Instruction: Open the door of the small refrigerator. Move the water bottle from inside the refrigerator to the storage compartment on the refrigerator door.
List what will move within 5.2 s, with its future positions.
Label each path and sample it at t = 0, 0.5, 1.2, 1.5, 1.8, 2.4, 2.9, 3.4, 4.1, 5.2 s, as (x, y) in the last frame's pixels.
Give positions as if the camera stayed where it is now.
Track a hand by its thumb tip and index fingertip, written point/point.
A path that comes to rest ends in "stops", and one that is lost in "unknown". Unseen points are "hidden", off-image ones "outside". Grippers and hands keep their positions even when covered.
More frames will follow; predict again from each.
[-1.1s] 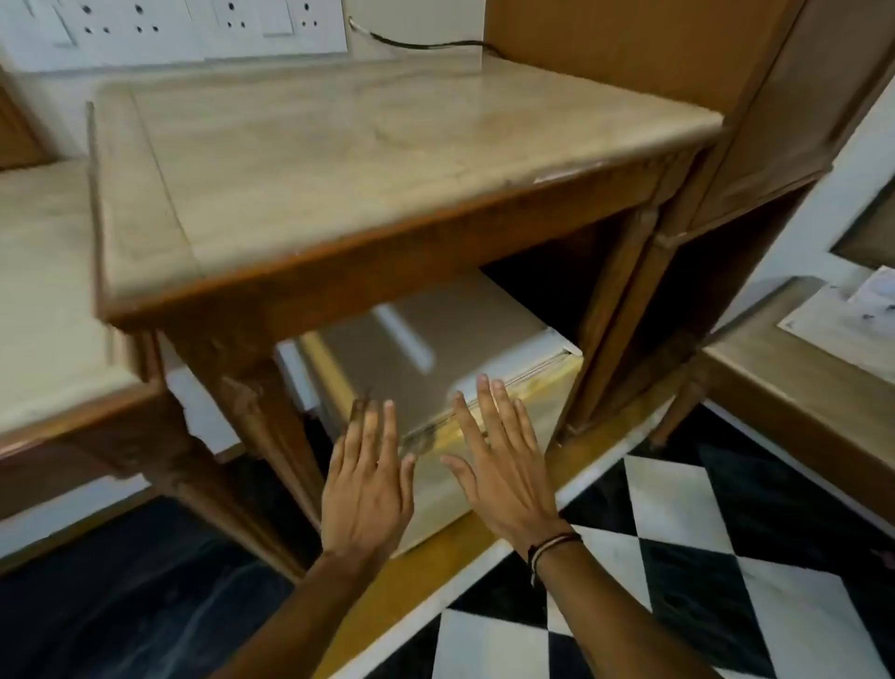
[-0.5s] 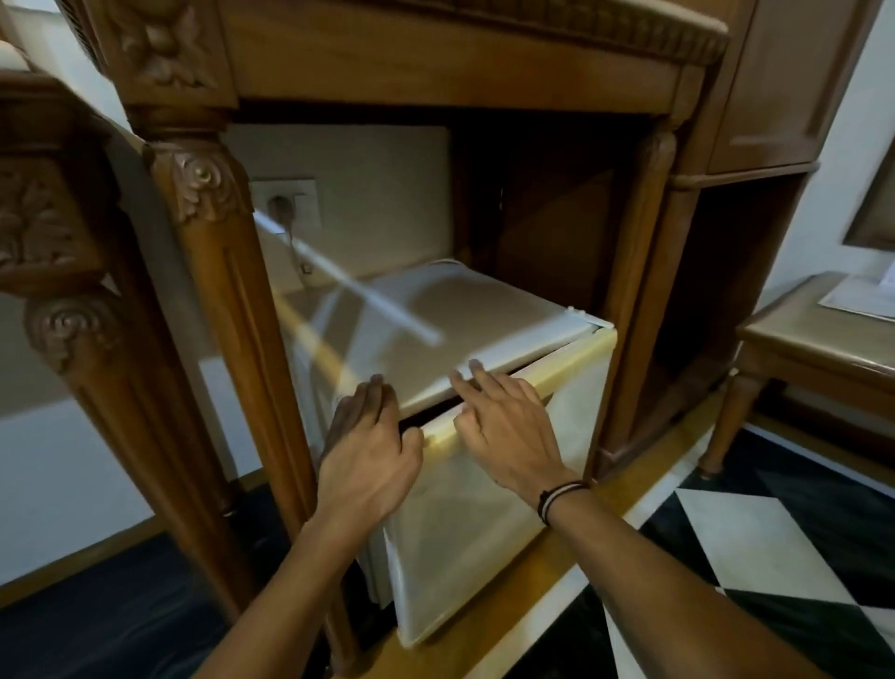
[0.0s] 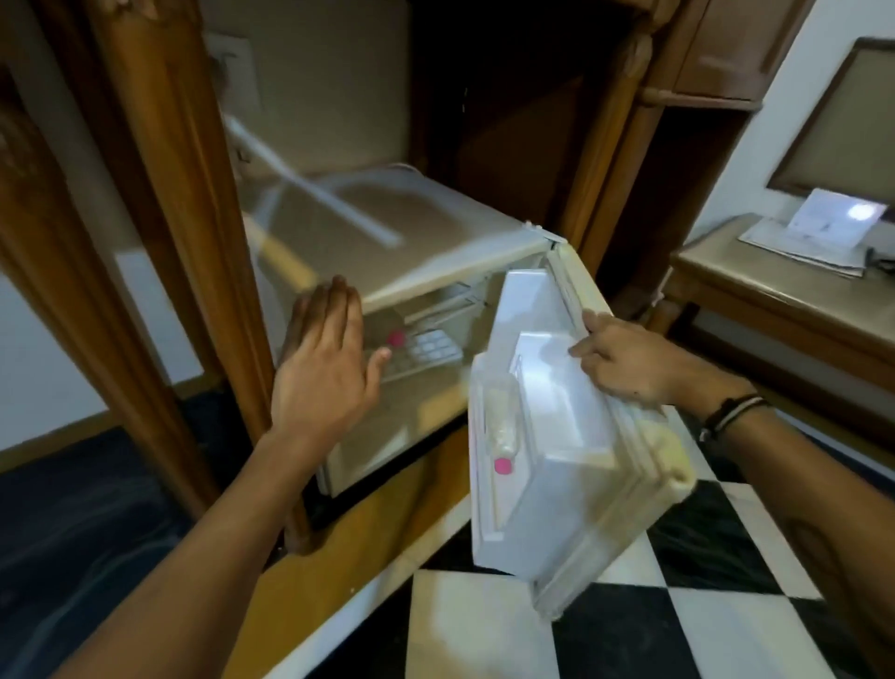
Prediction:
small refrigerator door: (573, 434) (646, 413) stops
pink-capped water bottle: (501, 427) (501, 427) (523, 411) (515, 381) (514, 372) (527, 381) stops
pink-capped water bottle: hidden hidden hidden hidden hidden (382, 328) (502, 364) (568, 397) (549, 403) (549, 403)
pink-capped water bottle: (380, 330) (380, 330) (380, 330) (380, 330) (380, 330) (380, 330) (380, 330) (380, 330) (380, 330) (477, 382)
left hand: (384, 345)/(345, 293) (383, 342)/(344, 290) (382, 338)/(343, 285) (375, 341)/(346, 286) (374, 341)/(347, 285) (370, 345)/(351, 286) (367, 342)/(337, 287) (371, 345)/(348, 289) (354, 349)/(325, 298) (372, 331)/(347, 280)
right hand: (588, 359)/(575, 361) (557, 376)/(553, 371) (545, 421)/(545, 400) (535, 354)/(537, 340) (515, 346)/(520, 329) (402, 340)/(411, 340) (523, 333)/(523, 321) (561, 337)/(557, 333) (407, 352)/(417, 329) (492, 361)/(486, 340)

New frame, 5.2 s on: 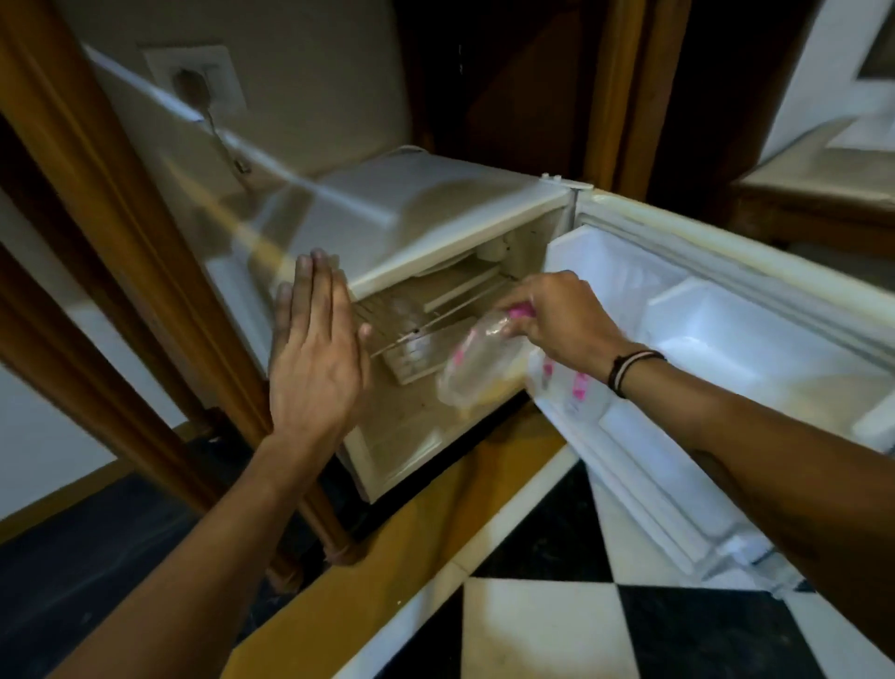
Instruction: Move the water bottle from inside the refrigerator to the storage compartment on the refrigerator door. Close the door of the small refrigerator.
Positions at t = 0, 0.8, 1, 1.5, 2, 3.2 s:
small refrigerator door: (727, 378) (727, 378) (727, 378) (727, 378) (748, 375) (473, 290)
pink-capped water bottle: (482, 357) (606, 372) (612, 381) (629, 403) (636, 401) hidden
left hand: (361, 316)/(328, 263) (377, 311)/(347, 260) (378, 314)/(346, 262) (382, 312)/(343, 260) (384, 310)/(344, 264) (380, 291)/(357, 269)
right hand: (510, 333)/(501, 310) (594, 316)/(581, 306) (591, 315)/(579, 306) (618, 366)/(611, 352) (701, 296)/(717, 237) (422, 255)/(435, 233)

